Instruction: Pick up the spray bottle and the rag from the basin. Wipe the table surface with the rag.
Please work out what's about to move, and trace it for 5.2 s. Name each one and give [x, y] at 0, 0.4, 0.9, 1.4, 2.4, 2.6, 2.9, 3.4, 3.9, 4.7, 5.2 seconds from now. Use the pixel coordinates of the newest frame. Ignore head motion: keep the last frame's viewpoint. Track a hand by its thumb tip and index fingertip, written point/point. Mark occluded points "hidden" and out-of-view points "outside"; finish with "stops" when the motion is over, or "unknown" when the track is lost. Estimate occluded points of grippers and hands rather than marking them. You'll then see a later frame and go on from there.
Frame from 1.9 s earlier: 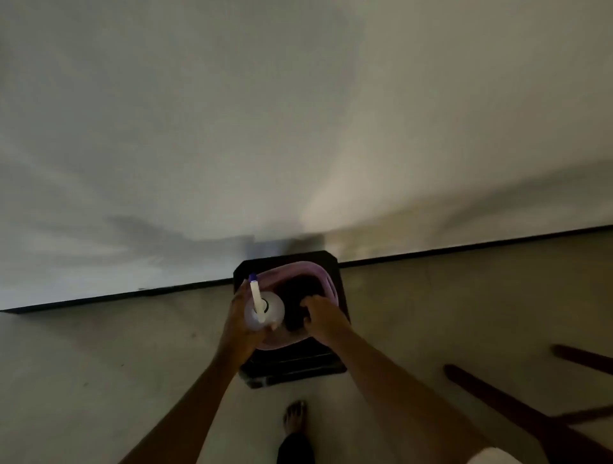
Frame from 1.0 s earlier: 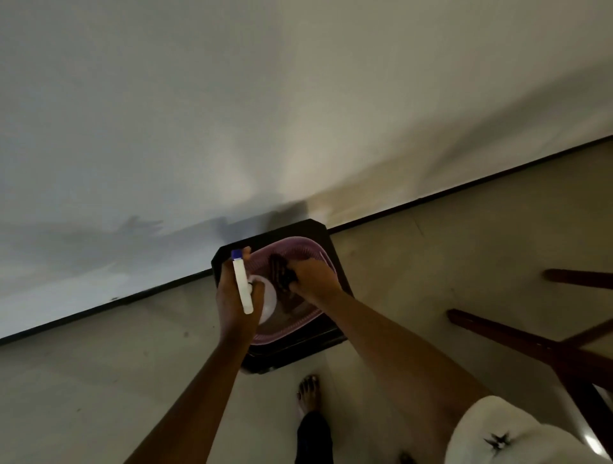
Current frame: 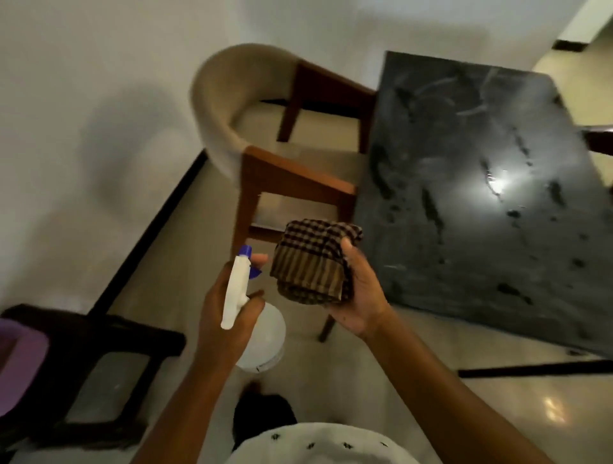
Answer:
white spray bottle with blue nozzle: [254, 323] [472, 313] [606, 255] outside outside outside outside outside outside outside outside
brown checkered rag: [314, 261] [519, 262] outside outside outside outside outside outside outside [541, 307] [535, 311]
left hand: [277, 272]/[255, 263] [497, 282]/[471, 242] outside/[604, 206] outside outside outside outside outside outside outside [598, 378]/[565, 366]
right hand: [333, 243]/[305, 239] [524, 260]/[510, 245] outside outside/[604, 191] outside outside outside outside outside [561, 340]/[525, 317] [559, 345]/[519, 324]

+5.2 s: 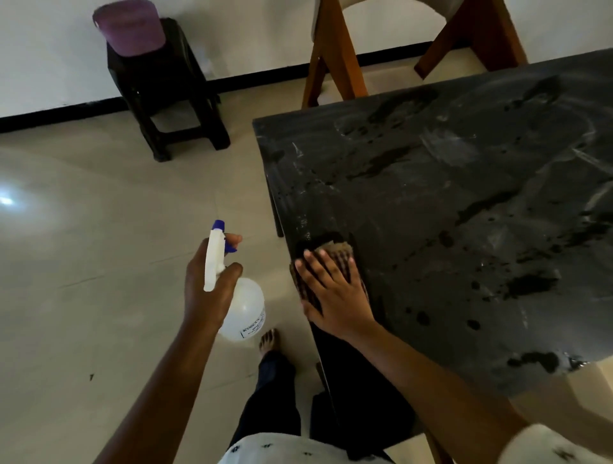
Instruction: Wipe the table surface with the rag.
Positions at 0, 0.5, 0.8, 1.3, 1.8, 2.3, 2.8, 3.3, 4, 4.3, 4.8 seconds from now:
white spray bottle with blue nozzle: [236, 292] [234, 278] [229, 271] [219, 241] [208, 211] [214, 189] [206, 194] [217, 200] [273, 377] outside outside
brown checkered rag: [325, 273] [330, 264] [302, 193] [303, 199] [298, 186] [284, 141] [277, 121] [283, 121] [332, 277] [476, 313] [555, 360]
left hand: [239, 267]/[238, 240] [238, 257]/[240, 229] [233, 251]/[235, 224] [226, 222]/[228, 196] [214, 192]/[217, 170] [219, 172]/[223, 152] [210, 179]/[214, 157] [220, 183]/[224, 163] [279, 344]/[284, 305] outside/[397, 442] outside
right hand: [301, 300]/[301, 261] [303, 288]/[307, 250] [274, 207]/[279, 176] [276, 215]/[282, 184] [274, 202]/[280, 171] [261, 155]/[267, 127] [252, 131]/[260, 107] [256, 127]/[263, 108] [330, 261]/[317, 255] [498, 297]/[492, 287] [572, 352]/[571, 328]

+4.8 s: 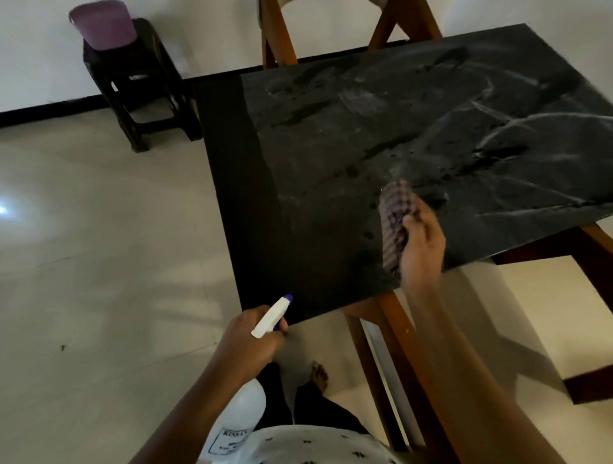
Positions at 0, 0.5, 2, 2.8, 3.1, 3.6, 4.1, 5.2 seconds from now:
white spray bottle with blue nozzle: [241, 392] [204, 342] [174, 207] [159, 168] [160, 155] [173, 137] [172, 109] [177, 116]
brown checkered rag: [396, 226] [306, 252] [315, 239] [286, 161] [278, 138] [271, 115] [271, 114] [271, 101]
left hand: [285, 333]/[288, 329] [219, 303]/[235, 281] [182, 180]/[190, 160] [170, 144]/[177, 127] [171, 134]/[178, 118] [178, 116]/[180, 94] [181, 90]/[181, 65] [190, 99]/[196, 86]
right hand: [406, 216]/[404, 197] [281, 275]/[281, 242] [288, 257]/[295, 224] [262, 173]/[269, 148] [255, 147]/[263, 125] [245, 119]/[254, 100] [248, 121]/[256, 99] [251, 111]/[258, 89]

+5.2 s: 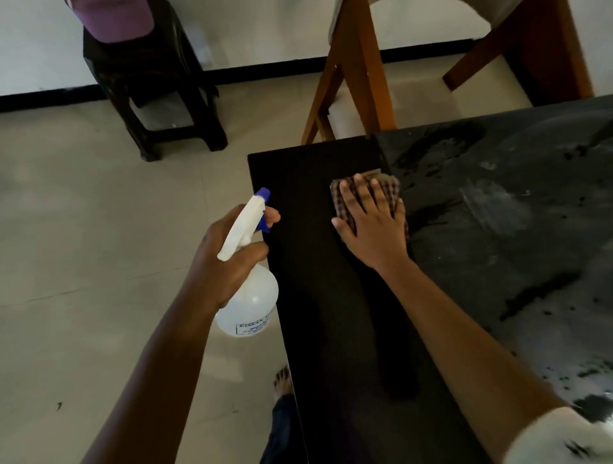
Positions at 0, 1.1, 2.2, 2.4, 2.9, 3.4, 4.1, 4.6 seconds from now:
white spray bottle with blue nozzle: [246, 280] outside outside outside outside outside [429, 408] [428, 402]
brown checkered rag: [368, 204] [403, 352] outside outside [496, 394] [510, 411] [495, 353] [488, 350]
left hand: [268, 248]/[277, 218] outside/[339, 423] outside outside outside outside [442, 369]/[437, 331] [442, 371]/[425, 330]
right hand: [337, 216]/[347, 180] [383, 376]/[375, 335] outside outside [457, 411]/[461, 360] [470, 424]/[476, 375] [459, 369]/[464, 322] [453, 361]/[461, 315]

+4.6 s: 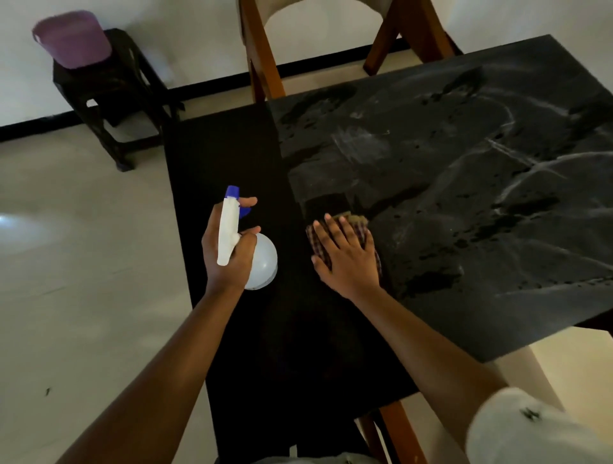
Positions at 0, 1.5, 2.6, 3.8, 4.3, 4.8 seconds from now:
white spray bottle with blue nozzle: [249, 251] [273, 325] [241, 170] hidden [242, 139] [242, 139]
brown checkered rag: [342, 244] [376, 338] [315, 181] [301, 147] [296, 112] [285, 96]
left hand: [253, 225]/[242, 200] [277, 295]/[269, 256] [238, 139]/[234, 116] unknown
right hand: [315, 255]/[320, 220] [348, 356]/[352, 315] [290, 188]/[295, 160] [277, 153]/[285, 126] [273, 119]/[280, 96] [261, 100]/[269, 80]

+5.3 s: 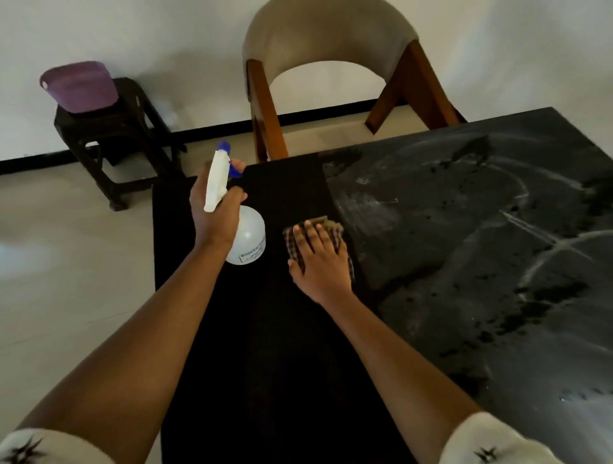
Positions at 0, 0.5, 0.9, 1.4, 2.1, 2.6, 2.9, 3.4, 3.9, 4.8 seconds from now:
white spray bottle with blue nozzle: [239, 222] [258, 402] outside outside outside [347, 457] [344, 440] [344, 429] [328, 383] [309, 258]
brown checkered rag: [316, 247] [344, 341] outside outside outside outside [464, 431] outside [414, 315] [417, 320]
left hand: [238, 188]/[234, 163] [267, 348]/[279, 308] outside outside outside [362, 419]/[333, 355] [353, 405]/[328, 354] [349, 386]/[329, 354] [326, 341]/[314, 310] [309, 219]/[301, 190]
right hand: [291, 258]/[299, 225] [324, 356]/[321, 318] outside/[359, 453] outside outside/[474, 427] outside/[438, 426] [425, 440]/[426, 390] outside/[461, 429] [381, 328]/[385, 290] [382, 331]/[386, 291]

